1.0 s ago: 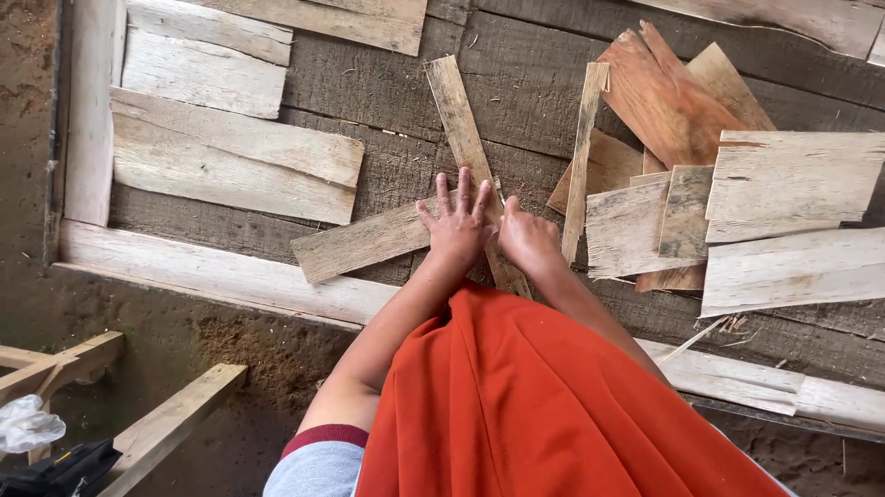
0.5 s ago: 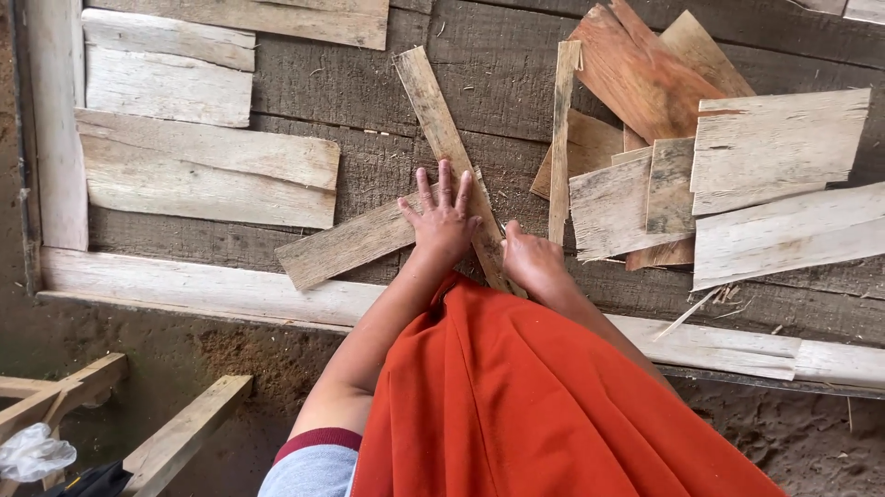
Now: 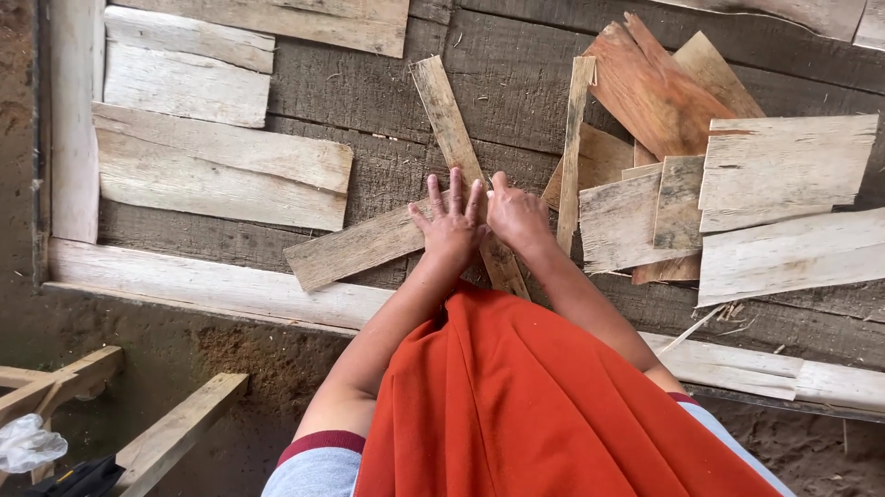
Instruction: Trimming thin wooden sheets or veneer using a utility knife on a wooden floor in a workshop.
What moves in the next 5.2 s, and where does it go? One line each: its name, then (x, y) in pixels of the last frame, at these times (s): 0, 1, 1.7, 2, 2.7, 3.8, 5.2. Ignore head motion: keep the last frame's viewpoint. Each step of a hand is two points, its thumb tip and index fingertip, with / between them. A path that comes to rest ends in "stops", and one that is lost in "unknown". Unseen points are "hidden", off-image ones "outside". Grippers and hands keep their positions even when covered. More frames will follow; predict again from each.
utility knife: (491, 195) (504, 231) (490, 196) (492, 203) (499, 206) (497, 209) (504, 221)
right hand: (491, 196)/(497, 189) (507, 237)/(514, 231) (490, 199)/(497, 194) (494, 208)/(501, 204) (502, 209)/(509, 203) (500, 221)/(506, 214) (508, 232)/(514, 230)

